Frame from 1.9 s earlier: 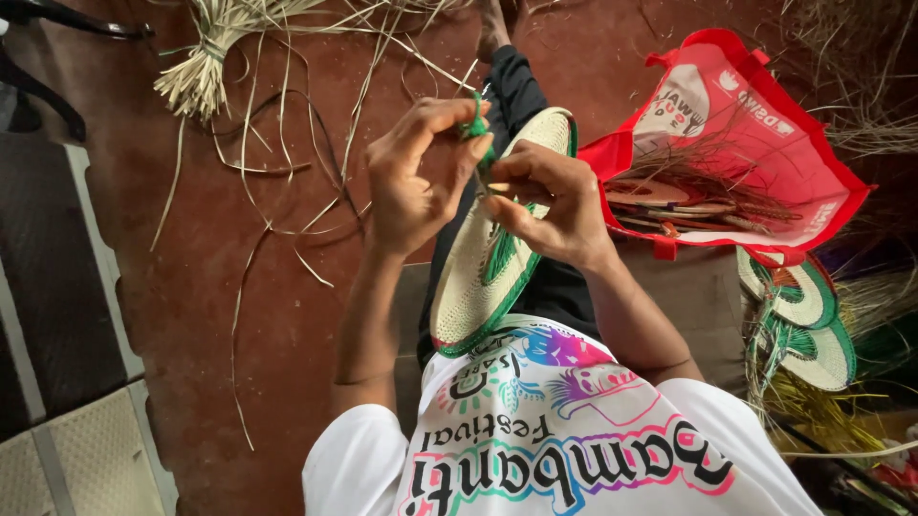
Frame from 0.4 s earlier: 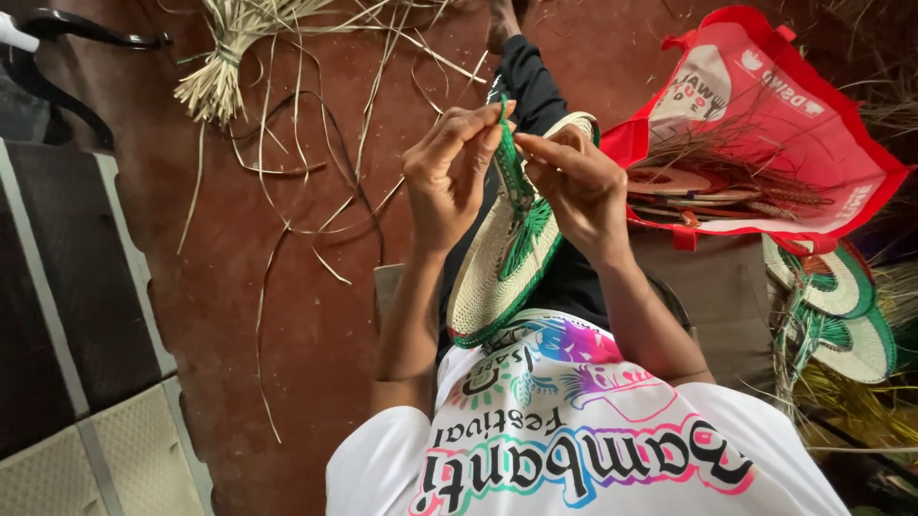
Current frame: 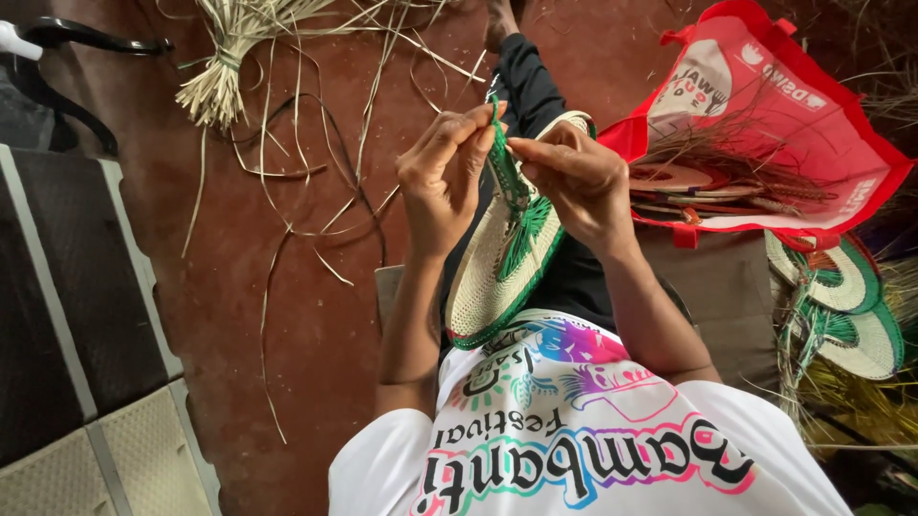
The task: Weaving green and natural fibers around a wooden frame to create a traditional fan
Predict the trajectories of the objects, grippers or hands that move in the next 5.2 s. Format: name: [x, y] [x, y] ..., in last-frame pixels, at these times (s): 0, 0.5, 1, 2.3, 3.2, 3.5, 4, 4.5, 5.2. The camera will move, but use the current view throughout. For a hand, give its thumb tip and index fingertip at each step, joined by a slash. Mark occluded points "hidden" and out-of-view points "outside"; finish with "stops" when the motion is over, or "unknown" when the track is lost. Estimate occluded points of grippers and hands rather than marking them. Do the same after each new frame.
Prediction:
woven cream and green fan: [514, 236] [513, 237] [510, 241] [519, 244] [525, 246] stops
left hand: [488, 127]/[498, 118] [494, 134]/[502, 112] [487, 145]/[495, 125] [501, 154]/[512, 133] [506, 161]/[514, 137] [507, 161]/[516, 137] [509, 166]/[516, 142] [513, 165]/[522, 140] [512, 159]/[522, 124]
right hand: [520, 166]/[514, 142] [522, 162]/[510, 143] [512, 162]/[510, 155] [506, 188]/[509, 183] [524, 188]/[531, 189] [528, 191]/[534, 198] [526, 194]/[539, 198] [527, 188]/[543, 194] [523, 164]/[532, 164]

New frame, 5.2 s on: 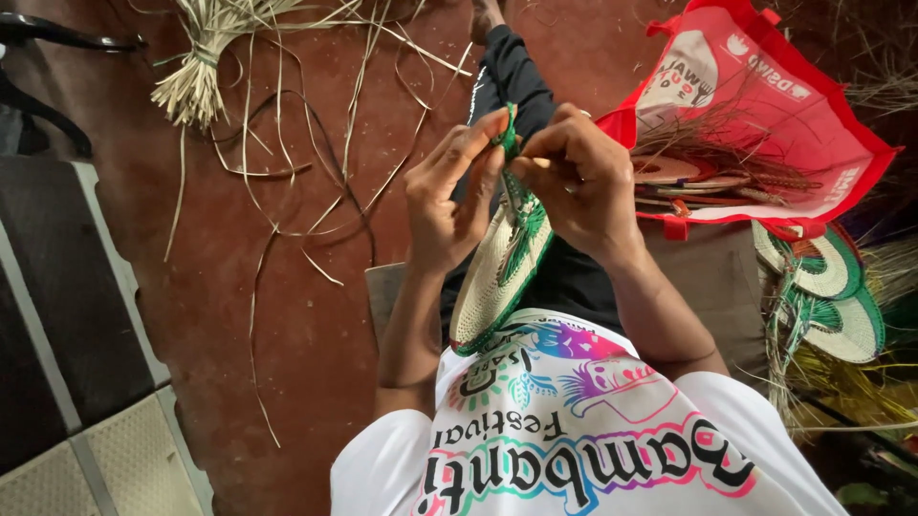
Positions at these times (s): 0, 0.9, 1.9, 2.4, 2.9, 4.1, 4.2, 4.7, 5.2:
thin wooden weaving needle: hidden [578, 136] [517, 137] [490, 138] hidden [499, 151] [515, 162] hidden hidden
left hand: [498, 151]/[507, 116] [515, 163]/[500, 116] [483, 149]/[472, 102] [482, 148]/[467, 106] [483, 150]/[475, 111] [482, 165]/[476, 118] [479, 158]/[479, 118] [486, 162]/[484, 117] [478, 178]/[466, 145]
right hand: [509, 157]/[518, 157] [518, 137]/[544, 133] [516, 149]/[499, 127] [508, 154]/[494, 131] [507, 148]/[488, 135] [501, 163]/[508, 149] [499, 173]/[505, 147] [509, 156]/[508, 156] [496, 176]/[510, 177]

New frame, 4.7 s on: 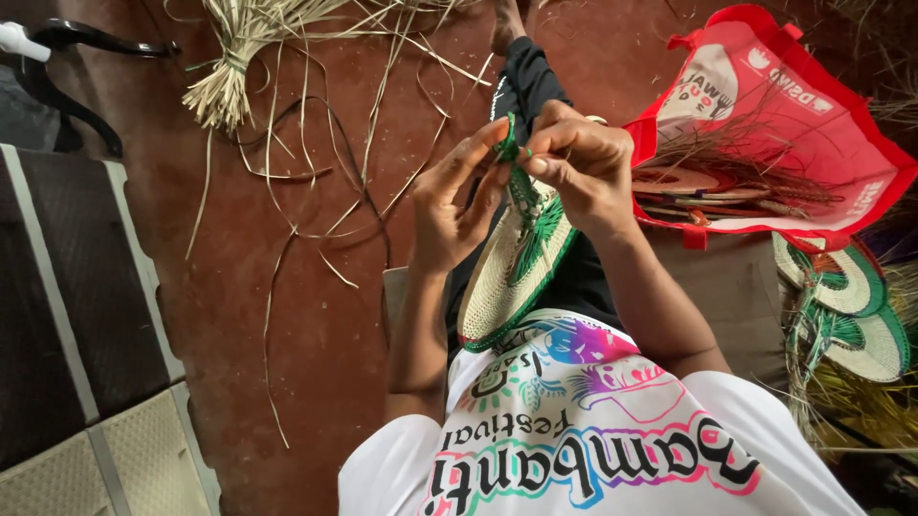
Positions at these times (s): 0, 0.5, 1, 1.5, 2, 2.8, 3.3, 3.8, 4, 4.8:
woven cream and green fan: [522, 241] [525, 240] [525, 240] [525, 244] [530, 245] [533, 241] [537, 243] [540, 244] [541, 245] [546, 213]
thin wooden weaving needle: hidden hidden hidden hidden hidden hidden [578, 152] [579, 162] [592, 162] [600, 151]
left hand: [503, 167]/[502, 123] [494, 182]/[483, 150] [502, 173]/[499, 174] [506, 171]/[494, 165] [510, 174]/[495, 171] [516, 170]/[498, 164] [513, 167]/[517, 131] [553, 189]/[528, 126] [558, 176]/[528, 144] [465, 87]/[462, 63]
right hand: [525, 161]/[523, 162] [511, 180]/[525, 182] [503, 176]/[515, 174] [517, 166]/[527, 168] [525, 171]/[538, 172] [519, 172]/[534, 151] [525, 155]/[533, 152] [548, 144]/[544, 146] [553, 129]/[553, 131] [598, 122]/[579, 110]

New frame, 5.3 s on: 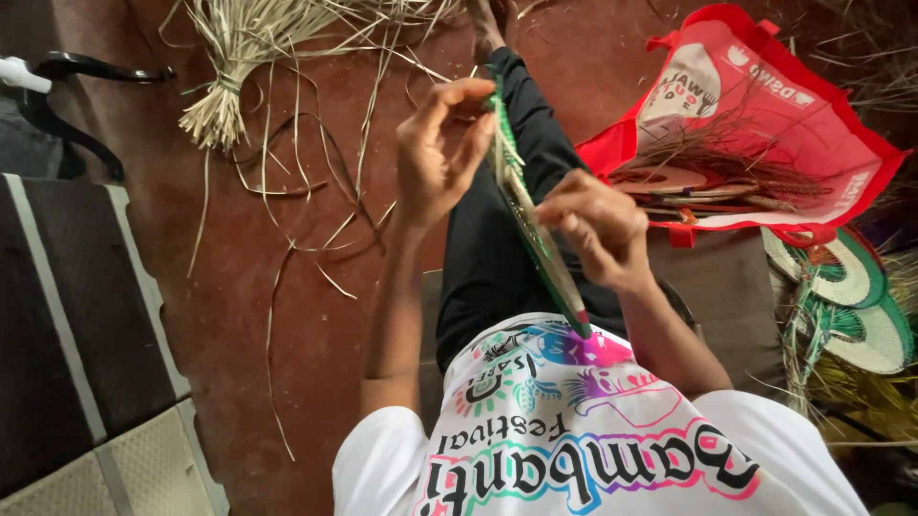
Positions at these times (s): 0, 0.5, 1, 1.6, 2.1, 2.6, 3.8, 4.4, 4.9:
woven cream and green fan: [531, 226] [520, 234] stops
thin wooden weaving needle: [516, 121] [434, 78] [429, 90] [431, 92] [423, 102] [418, 101] [428, 126] [461, 160] [480, 167]
left hand: [495, 122]/[492, 90] [466, 111]/[461, 119] [459, 127]/[459, 124] [455, 123]/[453, 124] [453, 139]/[448, 137] [444, 138]/[446, 138] [442, 143]/[428, 143] stops
right hand: [561, 219]/[539, 218] [519, 219]/[502, 212] [484, 163]/[475, 137] [486, 147]/[472, 134] [474, 152]/[470, 143] [474, 158]/[473, 154] [465, 152]/[467, 146] [481, 175]/[464, 151] [470, 180]/[466, 149]

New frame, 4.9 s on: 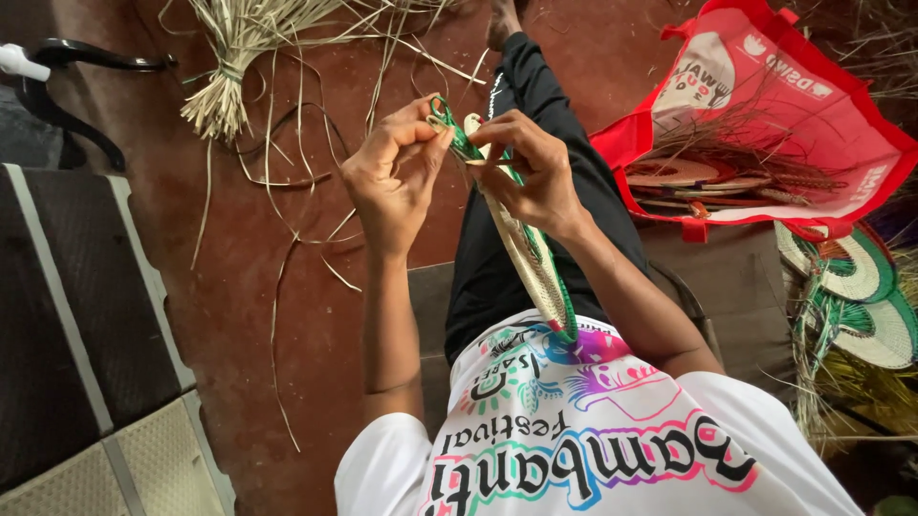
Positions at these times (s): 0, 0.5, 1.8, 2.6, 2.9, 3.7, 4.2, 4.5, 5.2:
thin wooden weaving needle: [488, 162] [484, 151] hidden hidden [440, 92] [456, 88] [448, 95] [440, 102] [396, 201]
left hand: [451, 139]/[436, 138] [452, 141]/[437, 137] [470, 143]/[448, 98] [480, 142]/[465, 100] [473, 129]/[470, 109] [482, 123]/[482, 104] [473, 123]/[473, 105] [467, 129]/[469, 113] [411, 170]/[407, 170]
right hand: [478, 175]/[473, 144] [463, 162]/[474, 144] [484, 172]/[494, 172] [530, 162]/[538, 163] [518, 141]/[491, 129] [511, 153]/[499, 132] [499, 152]/[488, 133] [488, 145]/[491, 142] [473, 141]/[477, 139]

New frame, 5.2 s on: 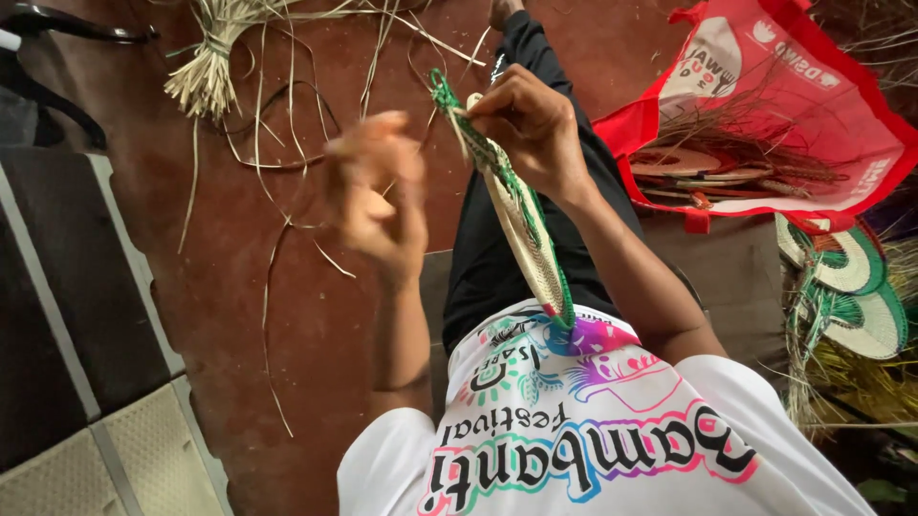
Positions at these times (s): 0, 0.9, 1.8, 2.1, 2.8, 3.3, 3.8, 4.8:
thin wooden weaving needle: [390, 186] [446, 119] [468, 130] [483, 135] [487, 125] [499, 120] [510, 142] hidden
left hand: [407, 154]/[403, 154] [434, 118]/[426, 114] [437, 111]/[425, 111] [449, 116]/[433, 110] [455, 117]/[446, 111] [474, 118]/[455, 104] [484, 101]/[478, 79] [533, 93]/[535, 64]
right hand: [471, 125]/[476, 122] [466, 135]/[467, 125] [473, 147]/[471, 124] [470, 145]/[473, 121] [472, 135]/[475, 115] [484, 129]/[496, 131] [502, 156]/[507, 154] [538, 131]/[540, 128]

